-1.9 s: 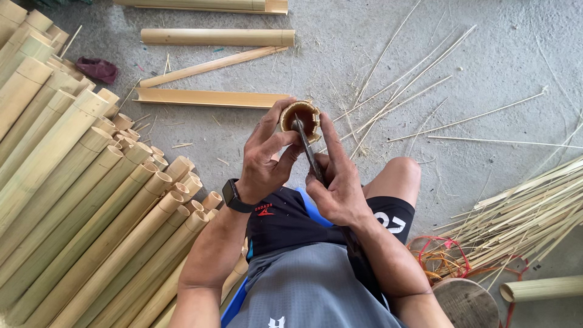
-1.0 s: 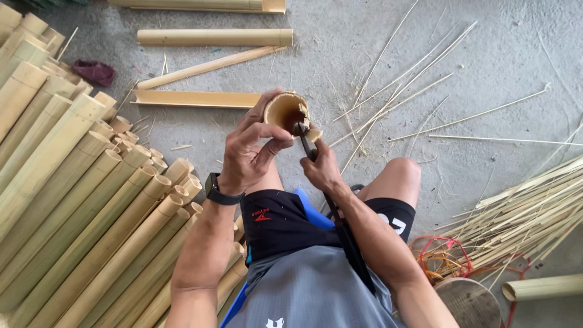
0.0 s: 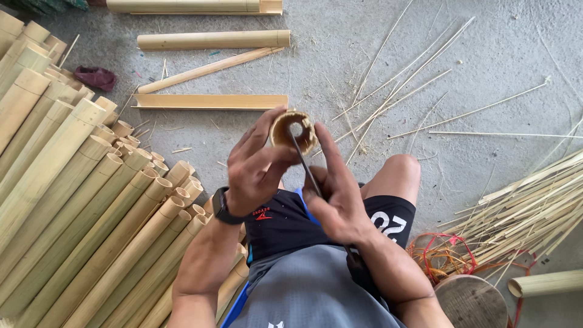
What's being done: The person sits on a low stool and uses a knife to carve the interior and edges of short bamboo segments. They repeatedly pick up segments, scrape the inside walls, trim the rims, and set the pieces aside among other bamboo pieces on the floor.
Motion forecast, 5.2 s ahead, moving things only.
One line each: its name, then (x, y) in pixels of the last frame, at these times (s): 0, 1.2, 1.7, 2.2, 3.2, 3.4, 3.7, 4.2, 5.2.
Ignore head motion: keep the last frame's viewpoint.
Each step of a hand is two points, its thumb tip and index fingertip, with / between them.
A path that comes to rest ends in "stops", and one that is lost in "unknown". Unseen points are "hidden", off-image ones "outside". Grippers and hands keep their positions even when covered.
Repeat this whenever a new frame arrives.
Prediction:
long black-handled knife: (326, 205) (334, 191) (394, 167) (340, 167) (384, 208) (375, 219) (306, 262) (322, 250) (322, 250)
bamboo segment: (293, 132) (284, 102) (243, 141) (246, 142) (287, 131) (278, 127) (277, 111) (292, 113) (256, 115)
split bamboo half with frayed end: hidden (362, 103) (416, 99) (194, 88) (211, 104) stops
left hand: (298, 154)/(292, 148) (310, 133)/(287, 125) (264, 172)/(241, 162) (260, 162)/(260, 152) (291, 141)/(280, 109) (274, 140)/(263, 104) (272, 116)/(261, 79) (299, 126)/(293, 82) (225, 125)/(222, 88)
right hand: (309, 192)/(322, 123) (314, 129)/(316, 113) (401, 120)/(405, 127) (322, 113)/(303, 95) (372, 162)/(357, 143) (346, 180)/(335, 156) (270, 244)/(274, 203) (312, 112)/(313, 101) (415, 139)/(417, 139)

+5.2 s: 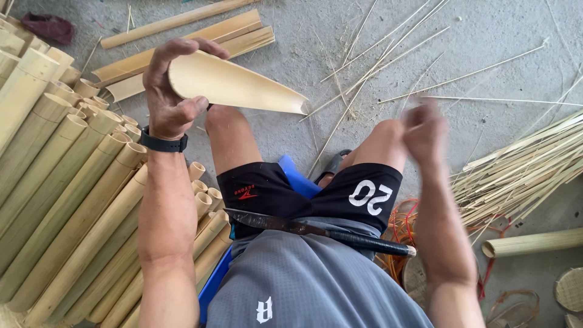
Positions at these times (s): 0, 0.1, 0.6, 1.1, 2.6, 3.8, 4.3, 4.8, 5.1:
long black-handled knife: (314, 231) (314, 231) (306, 210) (408, 161) (392, 210) (340, 185) (337, 189) (393, 200) (541, 193)
bamboo segment: (237, 85) (240, 85) (256, 54) (183, 63) (314, 105) (309, 105) (306, 100) (357, 59) (439, 77)
left hand: (202, 97)/(194, 52) (205, 99)/(202, 53) (255, 37)/(206, 2) outside/(10, 17) (315, 103)/(315, 90) (310, 116)/(313, 103) (307, 93)/(306, 84) (315, 126)/(260, 73) (303, 122)/(299, 91)
right hand: (410, 115)/(413, 115) (340, 164)/(336, 154) (291, 208)/(292, 201) (431, 109)/(412, 109) (378, 145)/(375, 92) (320, 152)/(349, 82) (317, 138)/(331, 91) (370, 136)/(371, 92) (569, 145)/(540, 90)

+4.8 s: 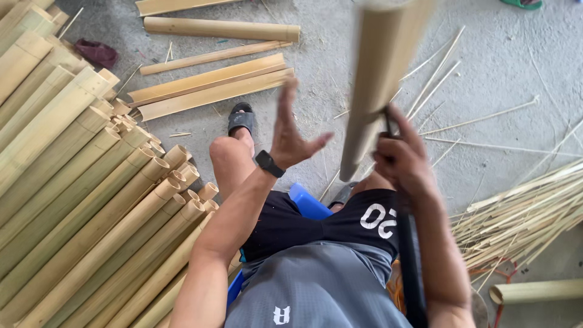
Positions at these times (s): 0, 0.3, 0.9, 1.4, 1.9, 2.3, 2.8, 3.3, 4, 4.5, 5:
long black-handled knife: (403, 200) (533, 193) (508, 177) (414, 191) (378, 179) (372, 166) (386, 190) (377, 191) (394, 198) (358, 189) (352, 191)
bamboo segment: (375, 82) (444, 102) (418, 99) (425, 104) (363, 117) (344, 121) (244, 92) (298, 166) (322, 109) (334, 137) (336, 139)
narrow bamboo strip: hidden hidden hidden hidden hidden (381, 123) (391, 153) (363, 185) stops
left hand: (333, 137)/(293, 84) (317, 138)/(317, 110) (263, 149)/(256, 134) (281, 180)/(273, 168) (311, 209)/(313, 197) (325, 195)/(323, 184) (273, 167)/(269, 157) (275, 193)/(289, 187) (313, 121)/(311, 110) (338, 145)/(343, 134) (338, 145)/(347, 134)
right hand: (383, 148)/(384, 111) (554, 154)/(528, 111) (509, 122)/(513, 119) (390, 141)/(390, 141) (372, 121)/(369, 129) (359, 121)/(361, 129) (372, 147)/(377, 157) (371, 151)/(367, 156) (389, 167)/(378, 142) (347, 187)/(360, 131) (340, 182)/(354, 129)

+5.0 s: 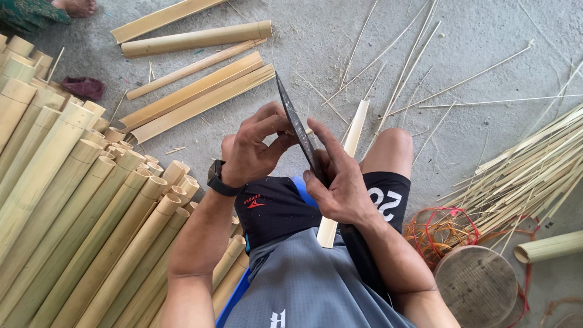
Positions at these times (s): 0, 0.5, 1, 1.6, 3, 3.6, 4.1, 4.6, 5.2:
long black-handled knife: (323, 182) (325, 180) (321, 185) (323, 179) (317, 176) (322, 175) (313, 177) (315, 178) (314, 174)
bamboo segment: (296, 133) (295, 129) (299, 132) (301, 128) (301, 126) (298, 121) (298, 123) (292, 120) (294, 118)
left hand: (301, 138)/(305, 126) (293, 139)/(288, 131) (295, 143)/(299, 132) (297, 135)/(299, 128) (294, 139)/(296, 129) (292, 134)/(289, 128) (292, 139)/(294, 126) (291, 135)/(287, 129) (292, 133)/(288, 124)
right hand: (310, 176)/(314, 119) (310, 167)/(310, 118) (314, 179)/(319, 118) (307, 171)/(313, 109) (310, 179)/(316, 110) (318, 177)/(320, 122) (312, 179)/(317, 110) (302, 170)/(306, 101) (308, 173)/(315, 108)

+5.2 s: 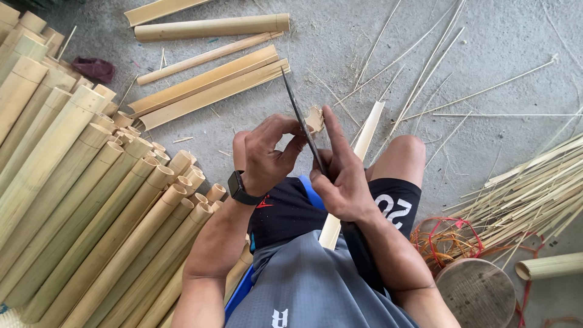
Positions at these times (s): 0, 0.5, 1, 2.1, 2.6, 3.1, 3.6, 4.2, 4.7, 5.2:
long black-handled knife: (327, 178) (333, 175) (337, 173) (395, 180) (400, 187) (365, 182) (348, 176) (342, 177) (329, 183) (354, 172)
bamboo segment: (312, 120) (314, 120) (319, 100) (193, 60) stops
narrow bamboo strip: (353, 173) (353, 173) (353, 173) (353, 173) (353, 136) (316, 107) (315, 118) (320, 118) (309, 120) (304, 114)
left hand: (308, 135)/(304, 126) (306, 134)/(308, 128) (311, 118)/(307, 114) (333, 187)/(352, 185) (343, 162)/(348, 155) (321, 117)/(319, 104) (320, 123)/(311, 116) (315, 125)/(316, 115) (304, 119)/(300, 112) (302, 113)/(299, 107)
right hand: (321, 176)/(333, 110) (320, 180)/(330, 105) (319, 151)/(332, 96) (383, 166)/(390, 123) (387, 171)/(394, 130) (348, 177)/(354, 115) (330, 170)/(331, 112) (328, 172)/(332, 112) (313, 162)/(316, 104) (336, 170)/(335, 107)

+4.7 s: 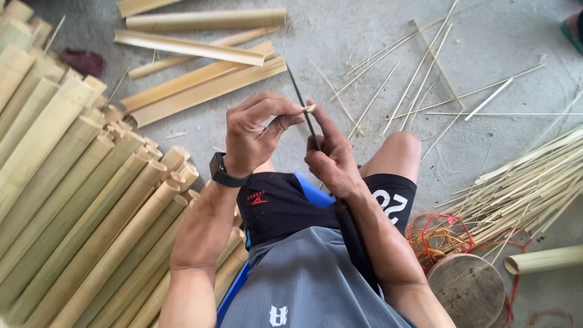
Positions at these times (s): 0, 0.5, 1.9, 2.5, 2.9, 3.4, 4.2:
long black-handled knife: (326, 173) (352, 160) (325, 167) (330, 179) (340, 168) (338, 167) (348, 163)
narrow bamboo strip: (308, 109) (303, 104) (311, 115) (308, 113) (315, 111) (326, 108) (335, 103)
left hand: (303, 108)/(300, 100) (301, 102)/(298, 95) (303, 122)/(305, 110) (302, 119)/(301, 113) (311, 116)/(306, 109) (319, 118)/(320, 108) (327, 113)/(324, 108)
right hand: (311, 152)/(315, 93) (334, 158)/(335, 95) (316, 164)/(330, 104) (312, 150)/(321, 98) (327, 160)/(334, 97) (328, 159)/(347, 95) (334, 156)/(352, 88)

